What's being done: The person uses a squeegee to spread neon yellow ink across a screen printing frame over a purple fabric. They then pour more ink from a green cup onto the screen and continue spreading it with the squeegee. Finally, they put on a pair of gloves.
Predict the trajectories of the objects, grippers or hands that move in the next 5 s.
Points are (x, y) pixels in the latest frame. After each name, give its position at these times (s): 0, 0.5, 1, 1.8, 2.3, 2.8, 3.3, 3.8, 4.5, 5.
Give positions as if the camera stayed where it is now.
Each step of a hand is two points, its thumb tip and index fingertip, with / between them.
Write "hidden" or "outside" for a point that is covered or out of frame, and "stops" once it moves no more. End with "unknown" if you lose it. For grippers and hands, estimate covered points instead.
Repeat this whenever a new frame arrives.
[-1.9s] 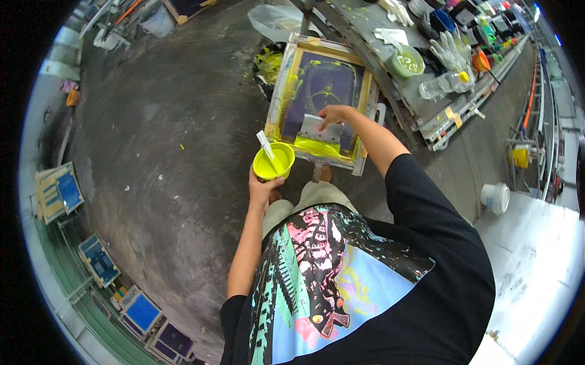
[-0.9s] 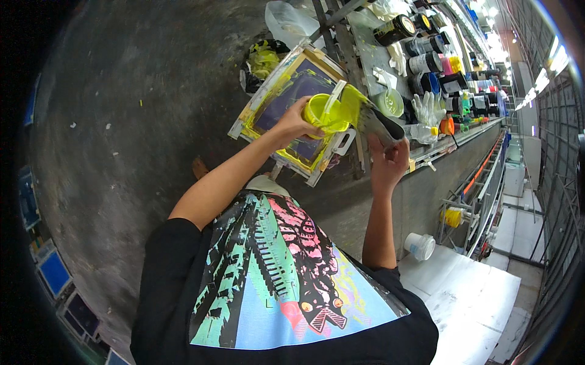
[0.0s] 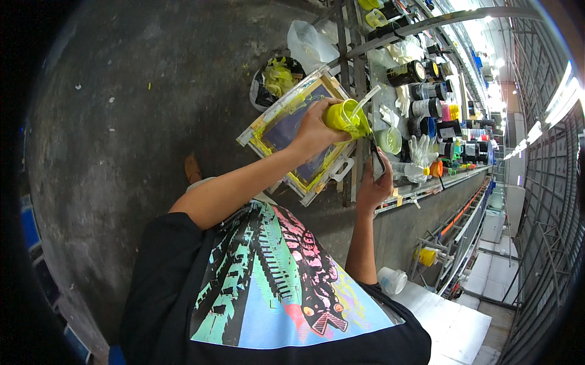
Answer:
neon yellow-green ink cup with stir stick: (346, 118) (338, 111) (341, 102) (325, 116) (333, 117) (359, 98) (305, 71) (263, 85) (268, 86) (250, 90)
metal-handled squeegee: (374, 151) (371, 148) (370, 148) (377, 147) (373, 147) (363, 148) (306, 136) (317, 108) (273, 167) (268, 136)
left hand: (350, 136)/(343, 107) (344, 131)/(333, 97) (340, 126)/(327, 86) (324, 137)/(319, 102) (330, 137)/(329, 100) (354, 120)/(354, 81) (308, 99)/(293, 67) (264, 109)/(251, 83) (267, 109)/(257, 83) (251, 114)/(239, 89)
right hand: (370, 161)/(380, 152) (372, 164)/(380, 152) (369, 164)/(377, 156) (378, 162)/(387, 156) (374, 161)/(381, 157) (361, 163)/(370, 157) (318, 145)/(318, 133) (321, 119)/(322, 110) (275, 182)/(278, 166) (281, 135)/(271, 131)

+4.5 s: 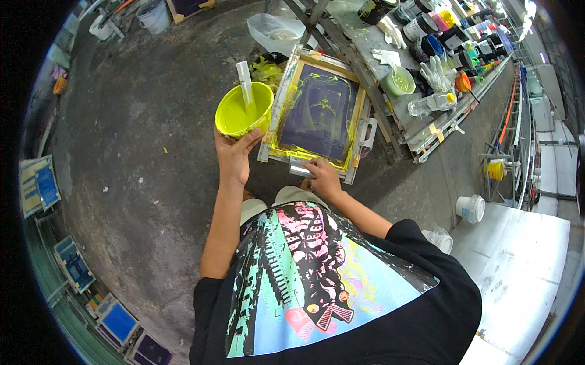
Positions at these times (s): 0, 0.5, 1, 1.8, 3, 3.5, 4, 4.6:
neon yellow-green ink cup with stir stick: (244, 110) (232, 125) (232, 117) (256, 127) (326, 110) (343, 72) (327, 68) (315, 67)
metal-handled squeegee: (302, 166) (283, 140) (315, 147) (319, 155) (372, 89) (390, 85) (385, 83) (384, 79)
left hand: (256, 131)/(234, 113) (245, 143)/(222, 128) (247, 136)/(222, 121) (268, 148)/(246, 130) (333, 128)/(311, 100) (361, 89)/(333, 62) (348, 84)/(314, 58) (337, 86)/(300, 59)
right hand: (311, 178)/(305, 163) (294, 133)/(284, 134) (322, 140)/(312, 142) (329, 159)/(328, 153) (379, 106)/(381, 93) (387, 97)/(389, 81) (391, 91)/(390, 77) (404, 95)/(393, 76)

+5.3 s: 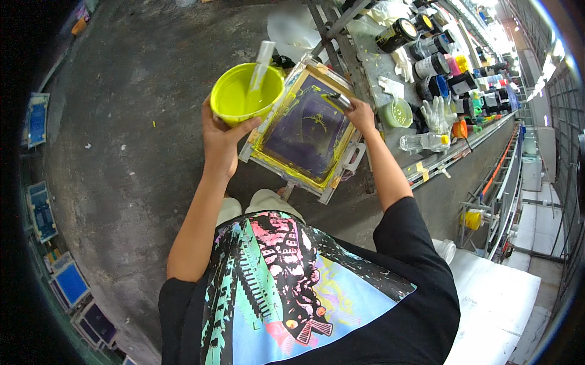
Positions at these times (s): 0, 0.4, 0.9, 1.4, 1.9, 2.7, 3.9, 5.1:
neon yellow-green ink cup with stir stick: (247, 93) (236, 105) (223, 95) (196, 120) (207, 115) (177, 148) (178, 161) (304, 92)
metal-handled squeegee: (339, 101) (326, 124) (300, 179) (326, 94) (293, 180) (270, 145) (315, 165) (361, 118)
left hand: (259, 121)/(227, 92) (246, 132)/(221, 107) (235, 121)/(208, 97) (207, 142)/(181, 123) (216, 134)/(195, 115) (190, 166)/(164, 150) (194, 180)/(169, 162) (320, 115)/(289, 81)
right hand: (348, 108)/(348, 105) (335, 135)/(332, 125) (312, 187)/(306, 173) (335, 102)/(332, 94) (302, 192)/(299, 179) (279, 141)/(271, 143) (317, 157)/(315, 157) (371, 140)/(364, 121)

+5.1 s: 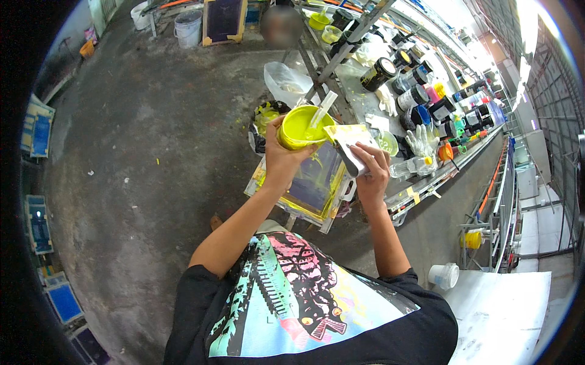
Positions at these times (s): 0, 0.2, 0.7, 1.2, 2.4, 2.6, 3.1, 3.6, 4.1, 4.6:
neon yellow-green ink cup with stir stick: (305, 128) (296, 127) (240, 133) (216, 165) (217, 176) (218, 176) (210, 185) (259, 164) (326, 178) (374, 211)
metal-handled squeegee: (351, 146) (350, 145) (292, 174) (273, 182) (334, 214) (323, 207) (317, 200) (332, 166) (345, 198) (396, 232)
left hand: (319, 146)/(293, 119) (308, 145)/(282, 119) (252, 151)/(222, 132) (226, 182)/(199, 168) (223, 188)/(196, 178) (223, 188)/(197, 177) (216, 202)/(194, 187) (267, 187)/(253, 161) (331, 198)/(321, 170) (365, 222)/(361, 197)
right hand: (361, 164)/(354, 148) (360, 161)/(352, 146) (306, 174)/(299, 169) (282, 190)/(273, 181) (335, 208)/(329, 209) (329, 204)/(325, 203) (322, 189)/(317, 191) (334, 177)/(336, 170) (342, 211)/(349, 197) (394, 244)/(397, 234)

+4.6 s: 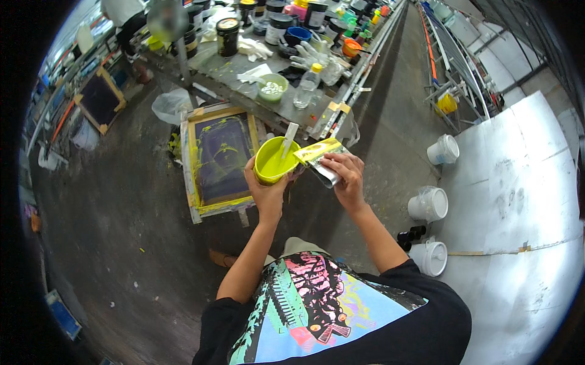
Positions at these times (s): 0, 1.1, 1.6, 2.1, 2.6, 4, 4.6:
neon yellow-green ink cup with stir stick: (276, 160) (222, 84) (224, 67) stops
metal-handled squeegee: (323, 160) (373, 141) (370, 132) (388, 122) (412, 131) (336, 120) (336, 120)
left hand: (286, 174)/(261, 156) (227, 92)/(204, 93) (224, 114)/(209, 114) (380, 112)/(385, 103) (404, 122)/(409, 117) (258, 250)/(257, 250) (287, 249)/(291, 251)
right hand: (332, 172)/(324, 161) (381, 142)/(379, 143) (378, 135)/(377, 135) (388, 127)/(388, 123) (411, 136)/(411, 132) (350, 113)/(355, 108) (337, 59)/(336, 59)

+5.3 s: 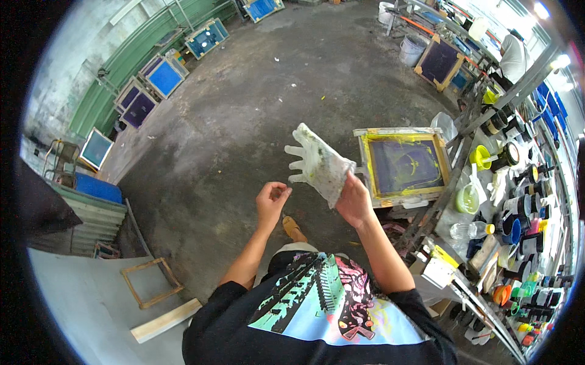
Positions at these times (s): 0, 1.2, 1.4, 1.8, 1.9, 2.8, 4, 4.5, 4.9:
stained white glove: (321, 164) (276, 60) (304, 56) (351, 42) (364, 47) (437, 97) (441, 164) (446, 163) (444, 153)
left hand: (287, 190)/(284, 188) (277, 75)/(273, 73) (300, 67)/(299, 65) (335, 44)/(334, 42) (348, 45)/(348, 43) (425, 83)/(426, 84) (415, 112)/(413, 112) (417, 107)/(417, 106) (419, 109)/(417, 109)
right hand: (349, 174)/(334, 163) (276, 52)/(270, 50) (300, 44)/(296, 47) (348, 36)/(358, 36) (373, 47)/(372, 39) (442, 103)/(441, 109) (437, 166)/(442, 170) (441, 165)/(448, 169) (441, 159)/(448, 160)

